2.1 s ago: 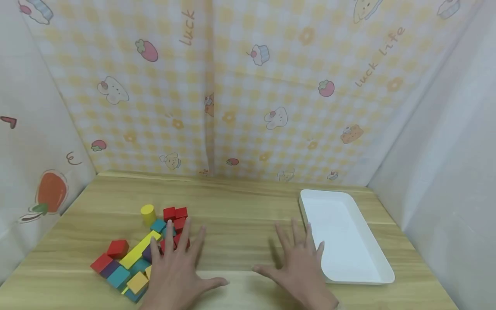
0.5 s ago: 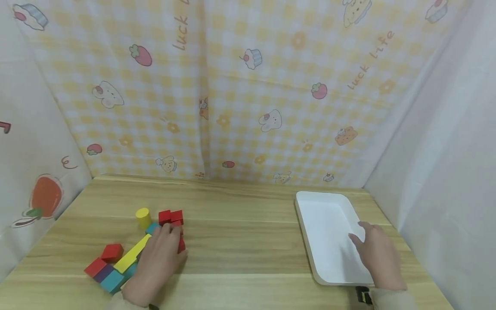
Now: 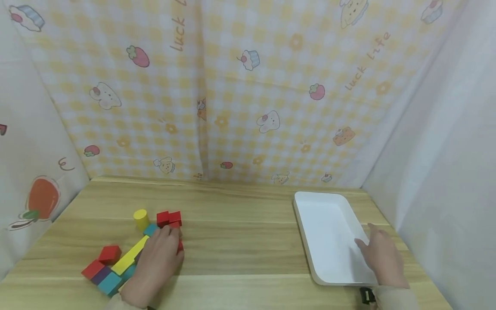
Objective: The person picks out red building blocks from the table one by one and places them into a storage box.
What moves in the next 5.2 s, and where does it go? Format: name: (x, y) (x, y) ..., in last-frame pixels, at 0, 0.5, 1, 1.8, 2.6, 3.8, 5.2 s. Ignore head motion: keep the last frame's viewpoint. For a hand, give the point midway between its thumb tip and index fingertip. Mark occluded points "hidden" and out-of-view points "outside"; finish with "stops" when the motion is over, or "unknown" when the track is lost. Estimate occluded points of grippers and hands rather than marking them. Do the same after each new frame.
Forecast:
white rectangular storage tray: (336, 239) (335, 239) (332, 239) (313, 233) (289, 240) (265, 248) (265, 247)
red cube block: (180, 245) (180, 245) (180, 245) (180, 244) (181, 245) (185, 244) (225, 234)
left hand: (178, 249) (179, 248) (179, 248) (180, 247) (182, 251) (185, 248) (228, 237)
right hand: (363, 234) (362, 240) (365, 243) (347, 239) (319, 240) (295, 253) (296, 254)

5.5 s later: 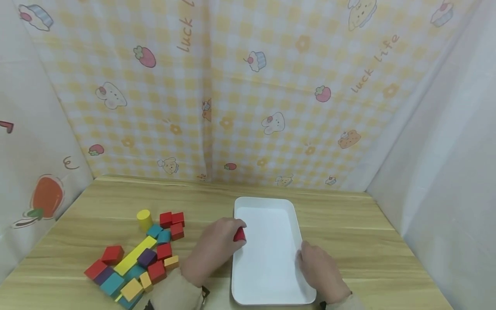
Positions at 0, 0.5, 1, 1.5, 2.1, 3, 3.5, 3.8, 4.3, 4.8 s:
white rectangular storage tray: (269, 250) (269, 250) (269, 250) (269, 250) (269, 250) (270, 248) (268, 242) (267, 237) (265, 233) (265, 226)
red cube block: (239, 234) (242, 234) (245, 242) (248, 244) (248, 245) (242, 216) stops
left hand: (242, 239) (243, 237) (243, 247) (243, 249) (250, 245) (216, 224) (184, 222) (178, 230) (177, 234) (181, 232)
right hand: (299, 257) (299, 258) (299, 257) (300, 256) (300, 256) (299, 254) (296, 246) (294, 242) (294, 236) (291, 229)

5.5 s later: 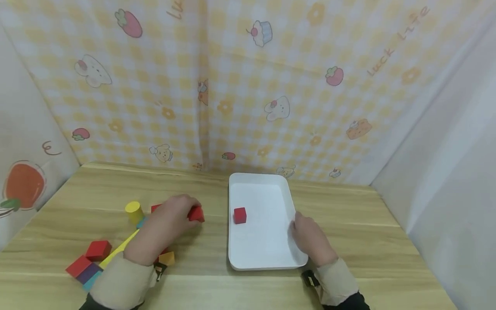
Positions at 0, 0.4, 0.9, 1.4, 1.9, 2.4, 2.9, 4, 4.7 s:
red cube block: (196, 214) (217, 217) (236, 219) (238, 224) (238, 230) stops
left hand: (197, 222) (218, 223) (235, 229) (236, 233) (236, 239) (237, 235) (237, 233) (189, 201) (174, 210)

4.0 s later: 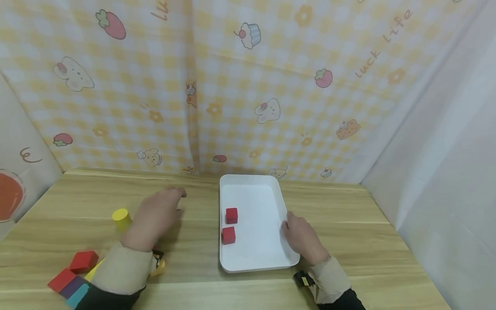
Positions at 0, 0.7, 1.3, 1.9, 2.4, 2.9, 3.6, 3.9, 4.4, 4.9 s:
red cube block: hidden (168, 212) (171, 212) (184, 202) (204, 202) (220, 199) (226, 198) (228, 203) stops
left hand: (179, 206) (164, 216) (167, 220) (183, 210) (205, 208) (220, 203) (227, 201) (227, 206) stops

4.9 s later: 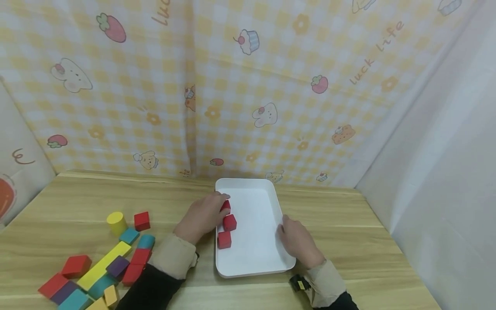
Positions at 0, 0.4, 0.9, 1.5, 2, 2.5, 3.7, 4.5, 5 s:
red cube block: (142, 220) (142, 220) (142, 220) hidden hidden (157, 213) (208, 204) (243, 215) (244, 220)
left hand: (225, 209) (213, 206) (177, 208) (147, 214) (147, 215) (150, 219) (208, 210) (241, 220) (244, 222)

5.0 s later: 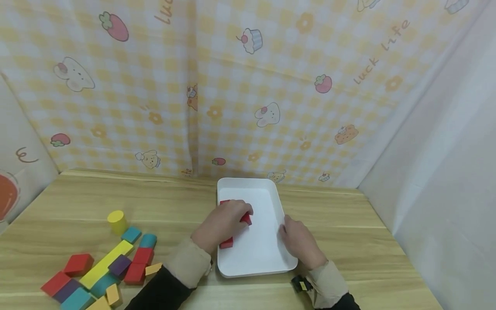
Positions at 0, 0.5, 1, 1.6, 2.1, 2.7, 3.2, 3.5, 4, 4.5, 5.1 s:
red cube block: (143, 256) (143, 256) (143, 256) (143, 256) (143, 256) (143, 256) (143, 256) hidden hidden hidden (163, 231)
left hand: (245, 222) (246, 227) (247, 222) (229, 218) (199, 212) (142, 246) (145, 253) (149, 253) (151, 251) (147, 250) (164, 236)

